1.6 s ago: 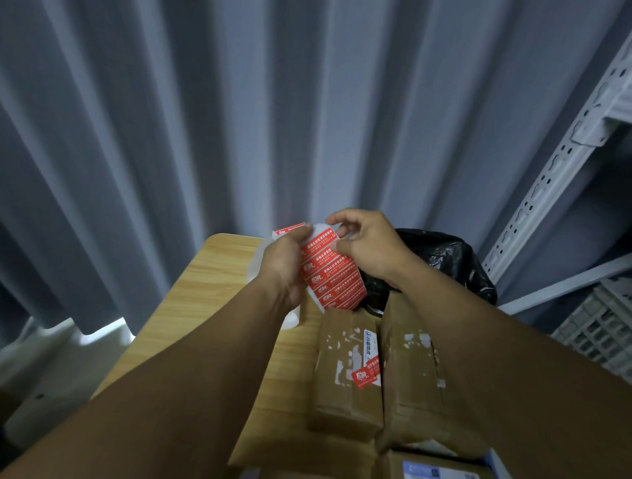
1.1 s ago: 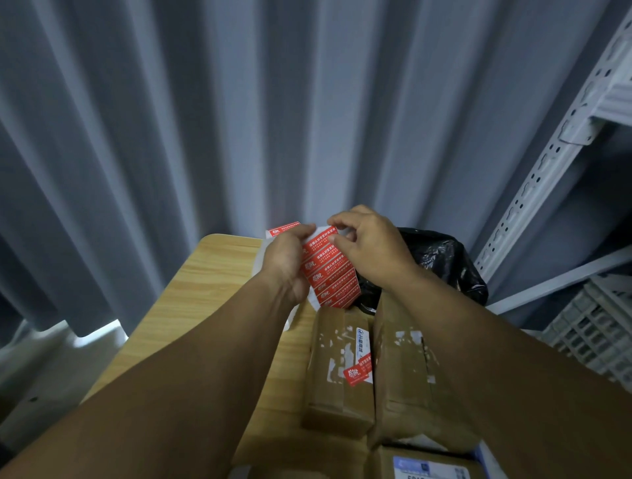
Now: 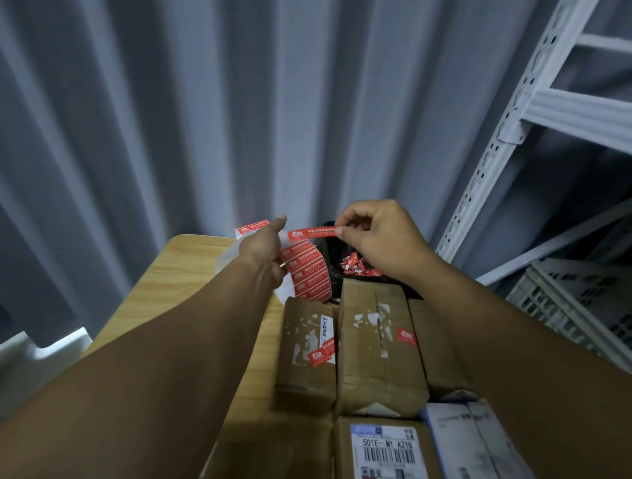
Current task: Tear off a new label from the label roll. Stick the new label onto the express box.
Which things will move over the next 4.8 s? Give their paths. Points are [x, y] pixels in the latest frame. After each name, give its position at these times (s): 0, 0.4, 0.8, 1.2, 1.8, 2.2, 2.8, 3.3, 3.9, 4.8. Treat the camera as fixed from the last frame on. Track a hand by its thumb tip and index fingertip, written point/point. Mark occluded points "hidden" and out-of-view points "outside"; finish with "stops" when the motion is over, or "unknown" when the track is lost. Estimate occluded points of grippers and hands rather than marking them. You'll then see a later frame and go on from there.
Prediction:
strip of red labels on white backing: [301, 263] [271, 267] stops
new red label: [312, 233] [283, 261] [234, 323] [198, 408] [194, 477] outside outside outside outside outside
cardboard box with red print: [267, 449] [267, 449] [267, 449] [267, 449] [267, 449] [267, 449] [267, 449] [267, 449] [267, 449] [226, 465]
left hand: [287, 218]/[286, 234] [238, 240]/[244, 247] [170, 328]/[183, 329] [153, 420]/[159, 406] outside/[152, 478] outside outside/[154, 477] outside/[157, 477] outside [141, 457]/[136, 443]
right hand: [336, 230]/[335, 231] [306, 259]/[312, 262] [266, 322]/[278, 326] [224, 402]/[239, 404] [211, 477]/[241, 468] outside outside [231, 474]/[254, 451] [235, 473]/[237, 454] [205, 424]/[238, 408]

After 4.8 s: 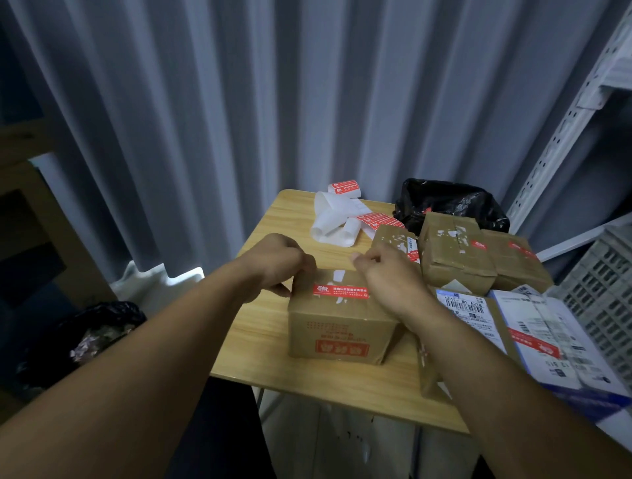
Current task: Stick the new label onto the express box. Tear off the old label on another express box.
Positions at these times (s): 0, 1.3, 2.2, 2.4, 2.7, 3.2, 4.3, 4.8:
new red label: [341, 291] [273, 253] [267, 203] stops
cardboard box with red print: [342, 316] [279, 275] [268, 224] stops
small cardboard box with white shipping label: [397, 244] [397, 244] [397, 244] [397, 244] [397, 244] [393, 262] [383, 258] [357, 270]
old red label: [413, 255] [413, 255] [413, 255] [413, 255] [413, 255] [413, 255] hidden [362, 263]
left hand: [317, 266]/[309, 265] [253, 261]/[247, 267] [252, 210]/[259, 221] [252, 208]/[259, 217] [251, 198]/[257, 211] [343, 204]/[340, 200] [380, 277]/[376, 261] [359, 278]/[333, 259]
right hand: [352, 256]/[363, 262] [302, 255]/[321, 254] [276, 210]/[278, 219] [277, 208]/[277, 218] [287, 203]/[291, 213] [378, 229]/[378, 238] [378, 250]/[377, 247] [372, 236]/[364, 230]

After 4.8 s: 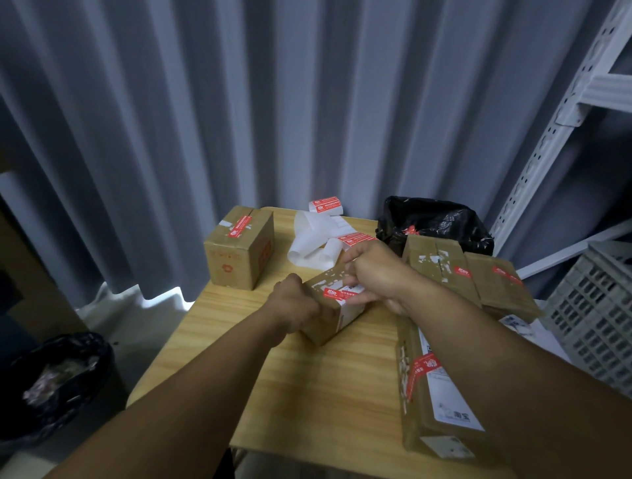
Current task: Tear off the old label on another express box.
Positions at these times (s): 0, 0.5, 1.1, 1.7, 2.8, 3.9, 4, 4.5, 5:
small cardboard box with white shipping label: [333, 304] [316, 292] [311, 319] stops
old red label: [339, 294] [311, 281] [312, 318] [313, 317] [311, 317] [317, 317] stops
left hand: [335, 314]/[309, 290] [305, 296]/[286, 281] [298, 340]/[291, 288] [291, 334]/[290, 290] stops
right hand: [348, 267]/[339, 260] [348, 276]/[342, 274] [309, 312]/[302, 309] [302, 309]/[298, 309] [301, 297]/[306, 303] [309, 309]/[306, 306] [311, 316]/[304, 305] [312, 323]/[303, 320] [314, 313]/[310, 314]

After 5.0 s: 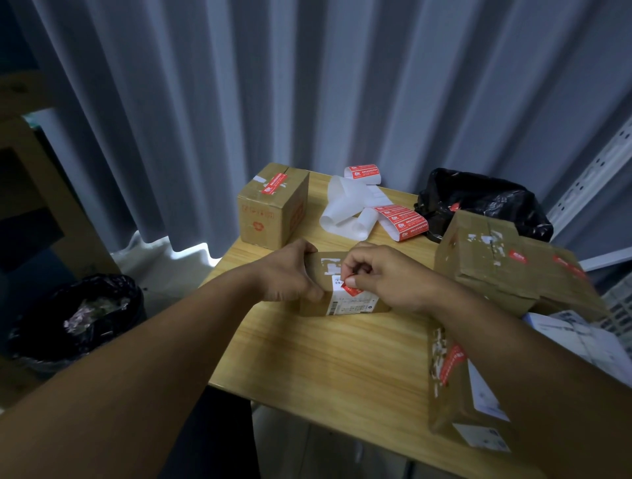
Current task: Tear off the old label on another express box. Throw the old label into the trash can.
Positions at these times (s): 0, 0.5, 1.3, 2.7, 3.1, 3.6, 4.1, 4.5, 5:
small cardboard box with white shipping label: [341, 286] [346, 284] [348, 282] [349, 296] stops
old red label: [351, 287] [357, 275] [366, 257] [372, 233] [384, 230] [389, 224] [417, 201] [447, 180] [476, 174]
left hand: [324, 299]/[320, 254] [331, 282]/[322, 258] [327, 268]/[323, 266] [358, 244]/[365, 232] [382, 227]/[381, 225] [390, 218]/[396, 212] [409, 212]/[418, 191] [434, 191]/[428, 163] [438, 179]/[436, 176]
right hand: [347, 281]/[343, 282] [357, 268]/[353, 269] [369, 251]/[366, 247] [381, 223]/[376, 226] [385, 225]/[384, 223] [391, 219]/[413, 204] [412, 198]/[426, 201] [440, 174]/[449, 182] [479, 165]/[489, 165]

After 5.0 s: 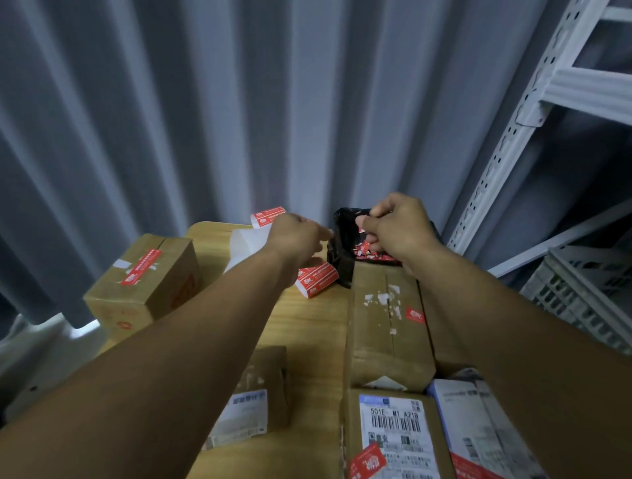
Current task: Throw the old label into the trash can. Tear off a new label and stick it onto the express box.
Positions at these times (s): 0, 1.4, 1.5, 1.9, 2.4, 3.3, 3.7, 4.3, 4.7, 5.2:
strip of red labels on white backing: [311, 277] [303, 243] [303, 243] [300, 242] [297, 253] [288, 261] [279, 274] stops
new red label: hidden [304, 233] [301, 233] [293, 225] [291, 234] [281, 243] [279, 246] [227, 352] [219, 364] [225, 374]
left hand: [325, 239]/[323, 235] [300, 252]/[279, 238] [301, 254]/[282, 239] [281, 223]/[280, 221] [284, 227]/[284, 224] [254, 214]/[265, 229] [243, 232]/[247, 240] [176, 349]/[186, 340] [187, 364]/[190, 367] [187, 379]/[191, 377]
right hand: [364, 217]/[373, 217] [312, 216]/[312, 221] [312, 219]/[313, 219] [316, 233]/[307, 215] [302, 232]/[300, 223] [302, 230]/[303, 231] [301, 243]/[302, 241] [245, 345]/[253, 340] [236, 355]/[242, 356] [244, 364]/[252, 362]

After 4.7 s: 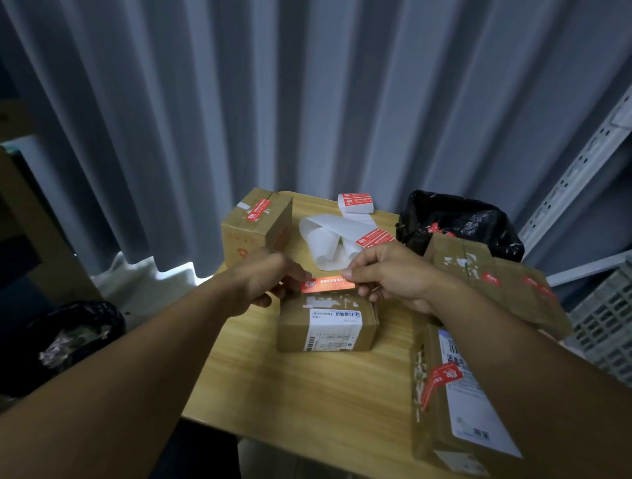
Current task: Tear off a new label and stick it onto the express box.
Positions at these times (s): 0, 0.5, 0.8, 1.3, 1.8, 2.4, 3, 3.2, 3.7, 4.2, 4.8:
new red label: [328, 283] [330, 293] [330, 294] [329, 303] [330, 305] [329, 306] [329, 306] [324, 305] [321, 303] [325, 303] [329, 301]
left hand: [305, 278]/[303, 284] [303, 290]/[305, 290] [305, 294]/[304, 293] [304, 301]/[300, 298] [306, 301]/[300, 298] [312, 302]/[304, 299] [311, 301]/[304, 297] [308, 298]/[304, 296] [290, 286]/[291, 291] [306, 294]/[291, 293] [281, 300]/[287, 296]
right hand: [342, 279]/[348, 279] [345, 289]/[351, 289] [343, 291]/[350, 290] [342, 299]/[354, 293] [341, 301]/[355, 295] [344, 299]/[359, 292] [352, 291]/[356, 286] [348, 290]/[358, 284] [308, 290]/[350, 281] [350, 293]/[367, 281] [366, 305]/[377, 297]

